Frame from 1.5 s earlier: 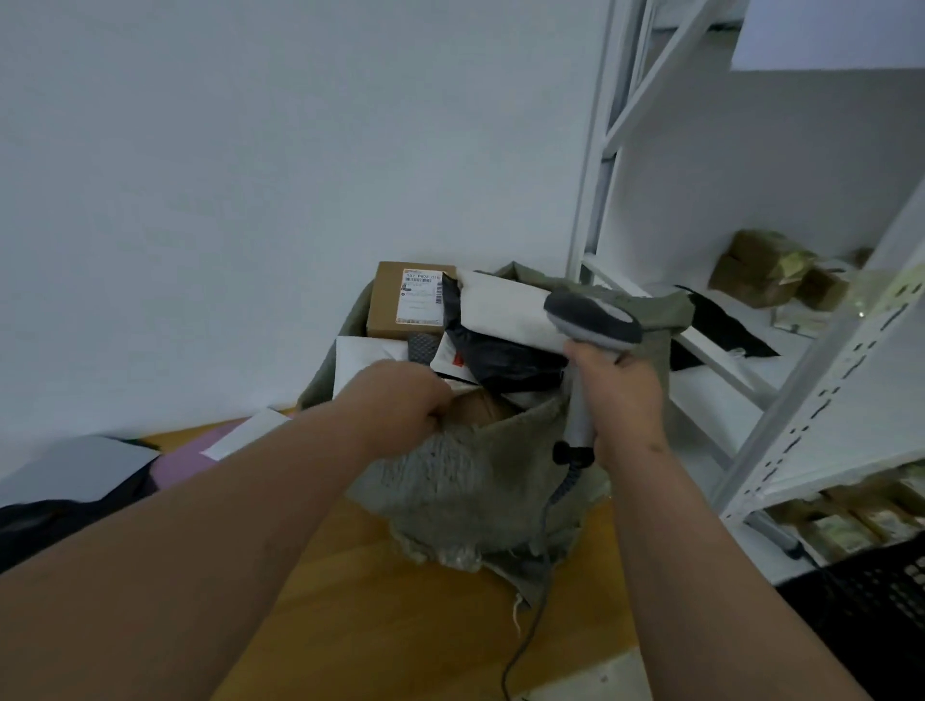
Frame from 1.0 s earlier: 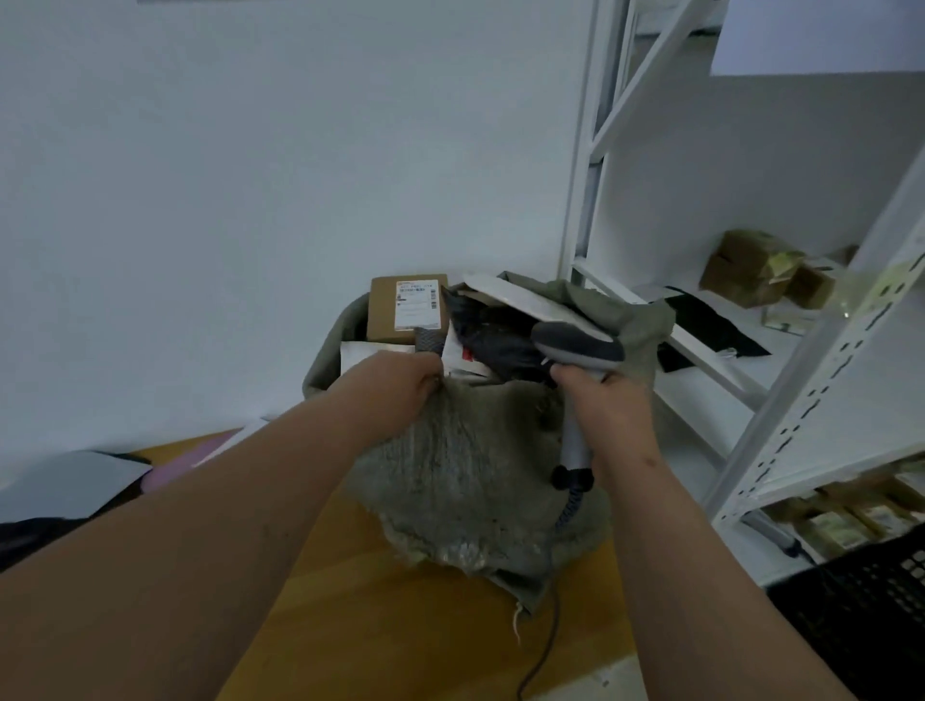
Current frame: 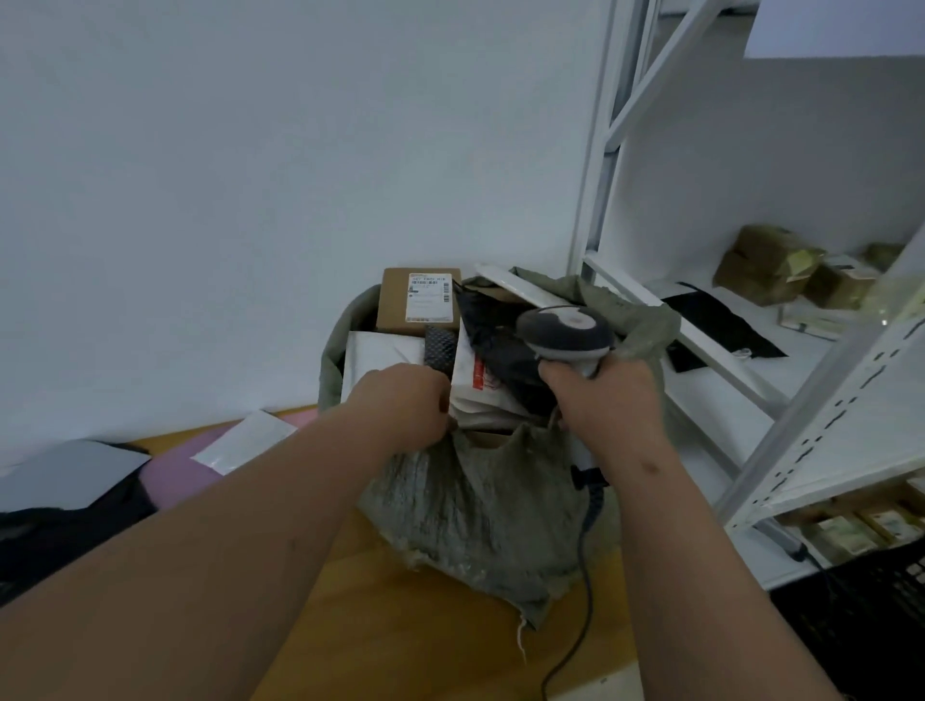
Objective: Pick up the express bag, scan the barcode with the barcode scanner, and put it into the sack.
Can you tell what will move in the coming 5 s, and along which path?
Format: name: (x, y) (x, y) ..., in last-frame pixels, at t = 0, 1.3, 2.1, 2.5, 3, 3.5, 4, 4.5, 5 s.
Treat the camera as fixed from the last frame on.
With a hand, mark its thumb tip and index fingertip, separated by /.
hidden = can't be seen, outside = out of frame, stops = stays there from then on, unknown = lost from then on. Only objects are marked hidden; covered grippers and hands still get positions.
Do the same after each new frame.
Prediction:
barcode scanner: (567, 350) (173, 442) (237, 451) (260, 446) (265, 447) (244, 430) (200, 431) (137, 439) (118, 440)
green woven sack: (491, 463) (557, 455) stops
small white padded mailer: (246, 442) (246, 442) (246, 442) (246, 442) (246, 434) (198, 443) (164, 454) (103, 459) (84, 451)
left hand: (455, 411)/(440, 410) (146, 483)/(157, 448) (186, 492)/(187, 462) (240, 468)/(234, 430) (235, 462)/(240, 443) (180, 460)/(184, 462) (135, 477)/(150, 462) (79, 482)/(82, 475) (65, 478)/(60, 464)
right hand: (544, 362)/(559, 391) (145, 466)/(170, 477) (224, 475)/(229, 480) (243, 462)/(249, 470) (248, 460)/(253, 465) (224, 440)/(231, 441) (177, 441)/(187, 440) (123, 444)/(118, 450) (96, 461)/(96, 466)

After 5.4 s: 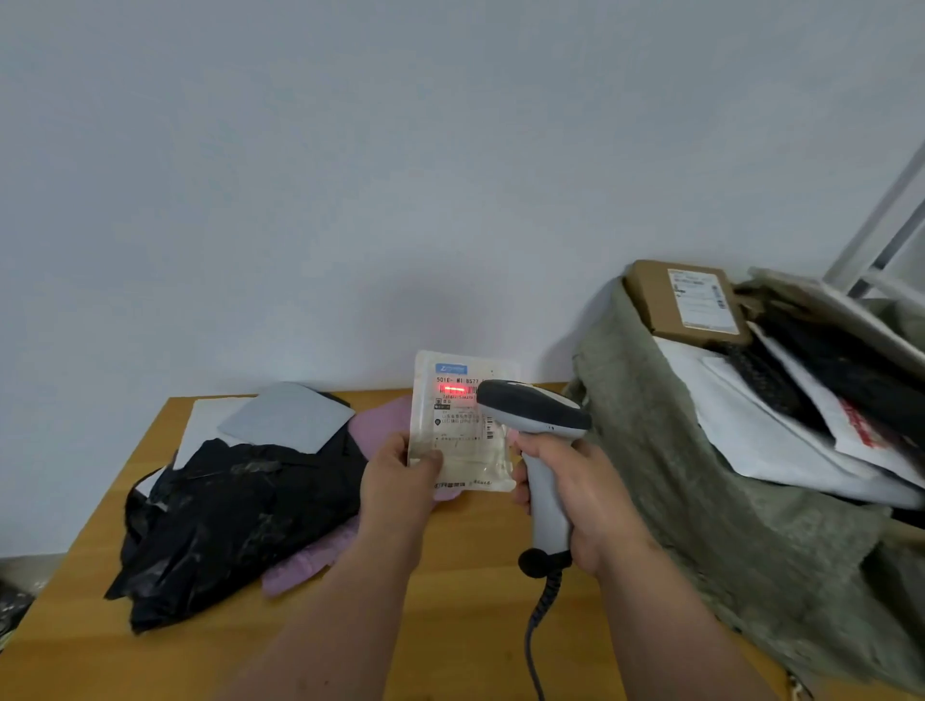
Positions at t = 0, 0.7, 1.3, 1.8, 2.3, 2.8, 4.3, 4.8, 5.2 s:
barcode scanner: (536, 426) (550, 413) (821, 371) outside (915, 399) (682, 380) (372, 452) (354, 437) (360, 440)
small white padded mailer: (462, 421) (468, 414) (685, 302) (701, 346) (741, 371) stops
grey poly mailer: (286, 418) (286, 418) (286, 418) (286, 418) (286, 418) (286, 418) (286, 418) (288, 423) (309, 426)
left hand: (433, 451)/(431, 435) (433, 436)/(437, 422) (633, 319)/(650, 290) (757, 393)/(766, 361) (770, 405)/(782, 382) (570, 403)/(566, 363) (333, 515)/(319, 470) (282, 458)/(292, 422) (285, 460)/(302, 415)
right hand: (512, 437)/(510, 442) (522, 429)/(517, 445) (775, 375)/(777, 377) (905, 407)/(893, 409) (875, 399)/(871, 397) (653, 398)/(658, 407) (359, 470)/(365, 479) (340, 450)/(349, 463) (345, 454)/(353, 462)

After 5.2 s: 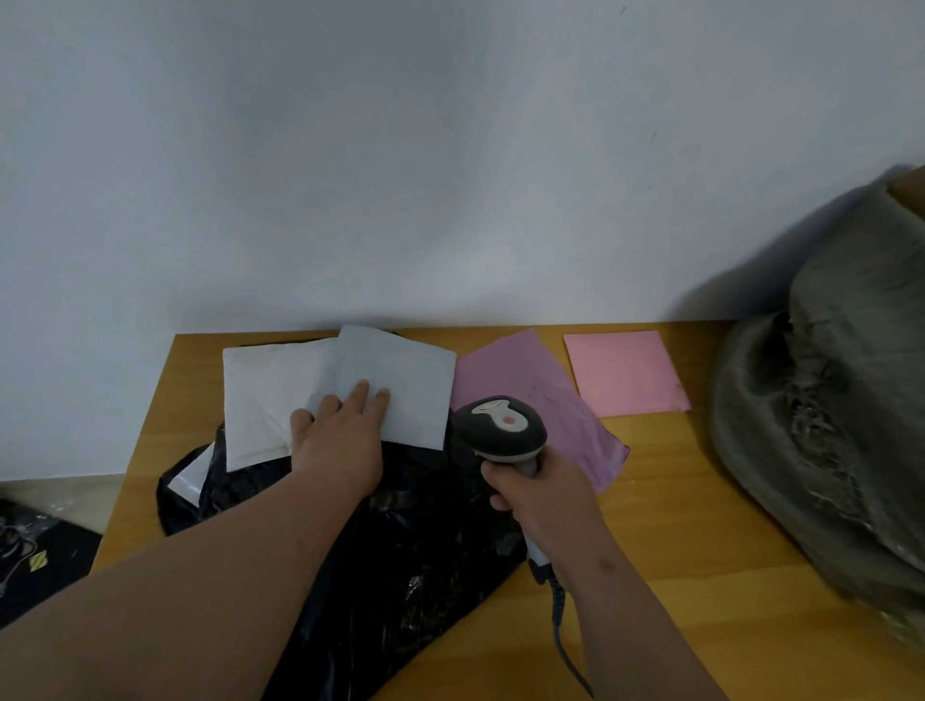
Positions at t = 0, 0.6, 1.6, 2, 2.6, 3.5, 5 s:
barcode scanner: (502, 439) (493, 439) (662, 467) (836, 518) outside outside (897, 572)
grey poly mailer: (387, 386) (387, 390) (498, 399) (569, 439) (603, 462) (894, 231) outside
left hand: (371, 443)/(384, 377) (368, 443)/(375, 381) (476, 415)/(488, 413) (584, 469)/(592, 465) (636, 531)/(650, 527) outside (568, 587)/(540, 513)
right hand: (485, 463)/(492, 471) (476, 467)/(483, 471) (642, 499)/(623, 499) (809, 556)/(772, 556) outside outside (848, 615)/(843, 643)

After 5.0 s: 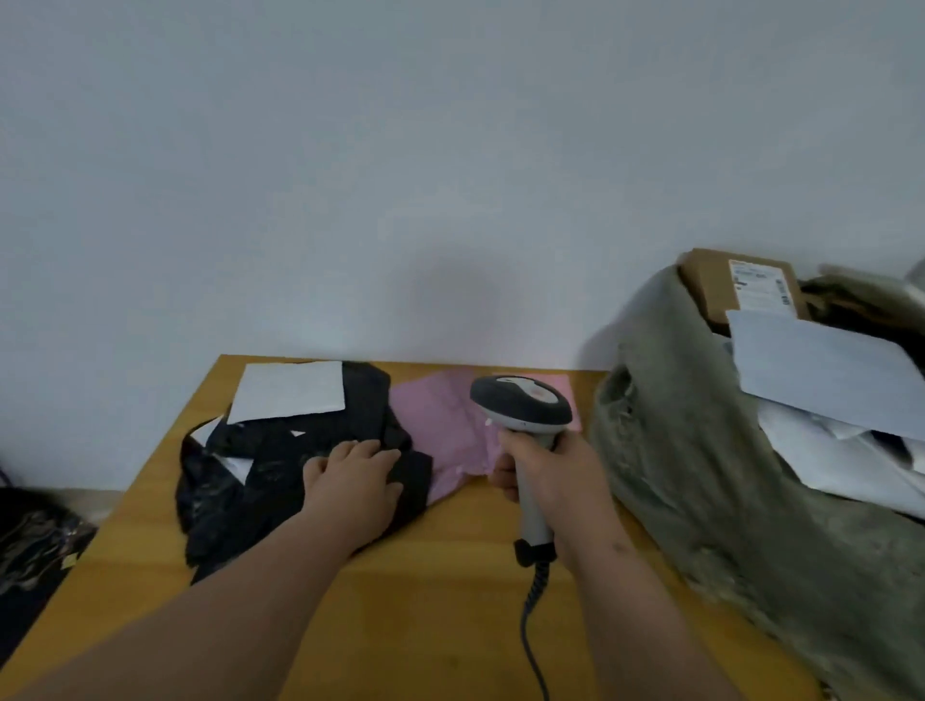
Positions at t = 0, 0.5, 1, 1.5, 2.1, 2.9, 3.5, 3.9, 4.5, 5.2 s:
barcode scanner: (523, 415) (361, 409) (368, 391) (377, 395) (385, 384) (422, 416) (502, 434) (513, 437) (523, 430) outside
larger white padded mailer: (288, 390) (288, 390) (288, 390) (319, 386) (321, 367) (367, 404) (408, 416) (425, 412) (451, 391) (711, 306)
left hand: (403, 473)/(401, 438) (274, 448)/(270, 414) (291, 416)/(288, 380) (307, 401)/(309, 394) (270, 361)/(283, 367) (303, 402)/(320, 407) (349, 423)/(368, 427) (368, 415)/(385, 421) (390, 394)/(402, 386) (730, 290)/(744, 272)
right hand: (497, 436)/(499, 455) (340, 425)/(345, 431) (351, 403)/(358, 407) (364, 407)/(366, 410) (364, 393)/(365, 404) (401, 438)/(400, 448) (482, 459)/(480, 474) (491, 460)/(489, 473) (495, 448)/(493, 457) outside

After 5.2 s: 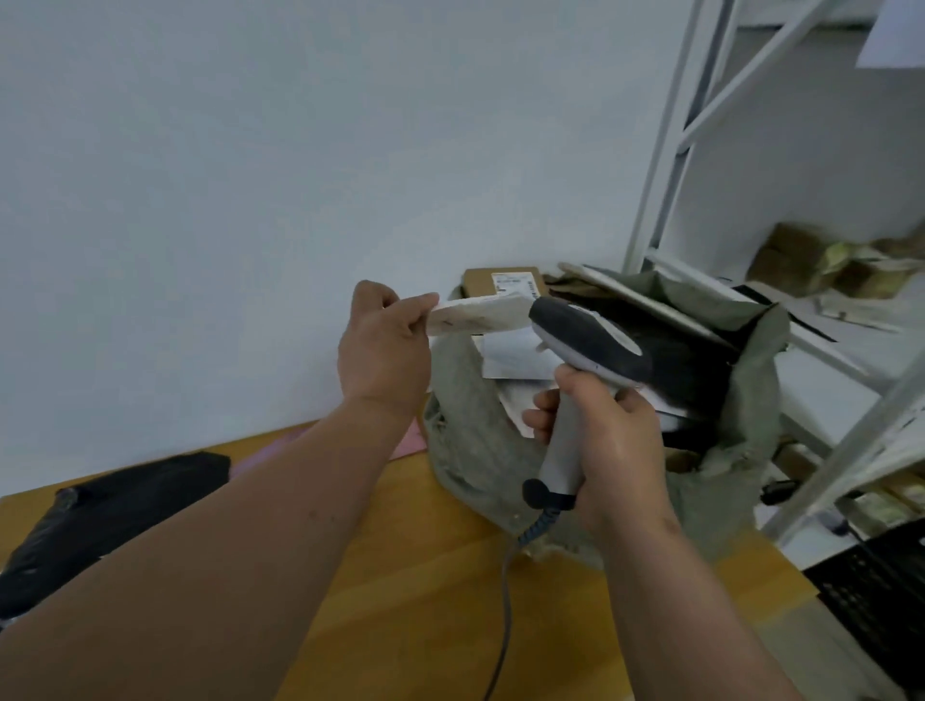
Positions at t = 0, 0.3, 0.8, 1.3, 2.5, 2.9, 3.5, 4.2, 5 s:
barcode scanner: (585, 360) (667, 364) (562, 365) (296, 447) (207, 486) (214, 474) (224, 493) (251, 520) (241, 513)
larger white padded mailer: (481, 314) (544, 337) (583, 325) stops
black plastic express bag: (132, 637) (132, 637) (132, 637) (132, 637) (185, 646) (158, 549) (165, 553) (180, 565) (198, 557)
left hand: (421, 305)/(431, 289) (517, 346)/(529, 310) (461, 374)/(459, 344) (195, 531)/(190, 500) (118, 581)/(134, 558) (109, 494)/(122, 487) (133, 621)/(164, 580) (137, 630)/(121, 586) (187, 611)/(161, 566)
right hand: (554, 368)/(553, 373) (634, 372)/(628, 377) (539, 380)/(538, 387) (274, 465)/(278, 476) (190, 504)/(194, 511) (197, 492)/(199, 497) (203, 510)/(206, 515) (237, 548)/(243, 555) (240, 531)/(248, 535)

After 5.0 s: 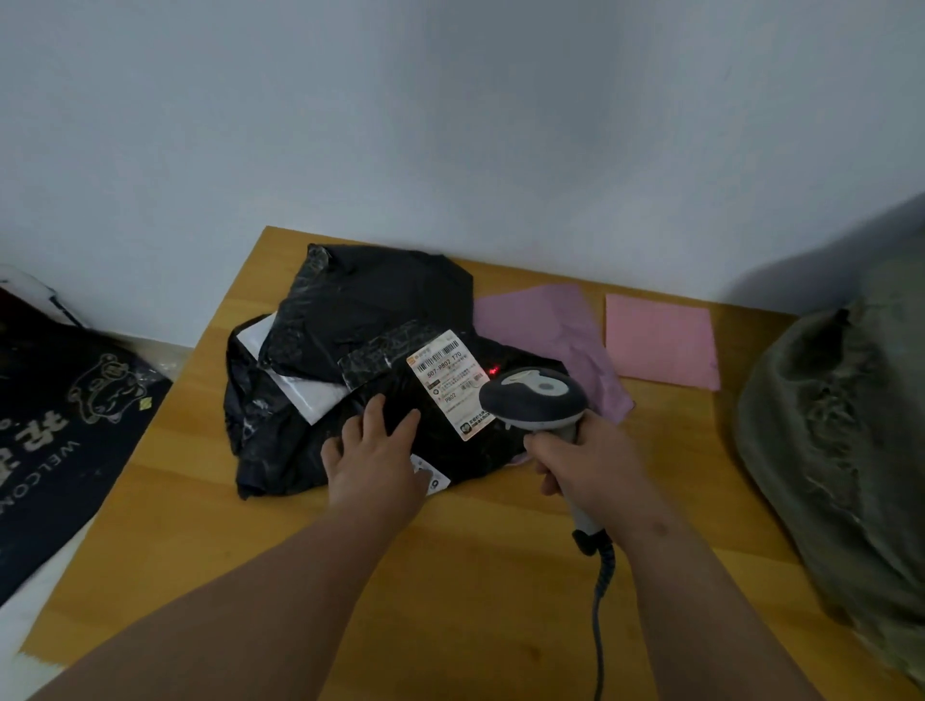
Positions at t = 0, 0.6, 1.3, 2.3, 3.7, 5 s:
barcode scanner: (535, 411) (549, 397) (541, 392) (573, 448) hidden (659, 454)
black plastic express bag: (441, 397) (446, 399) (468, 412) (477, 429) hidden hidden
left hand: (430, 461)/(413, 397) (447, 451)/(417, 394) (409, 439)/(405, 401) (405, 400)/(400, 417) outside (413, 446)/(396, 391)
right hand: (531, 436)/(536, 443) (552, 428)/(562, 441) (540, 423)/(544, 427) (554, 484)/(565, 493) unknown

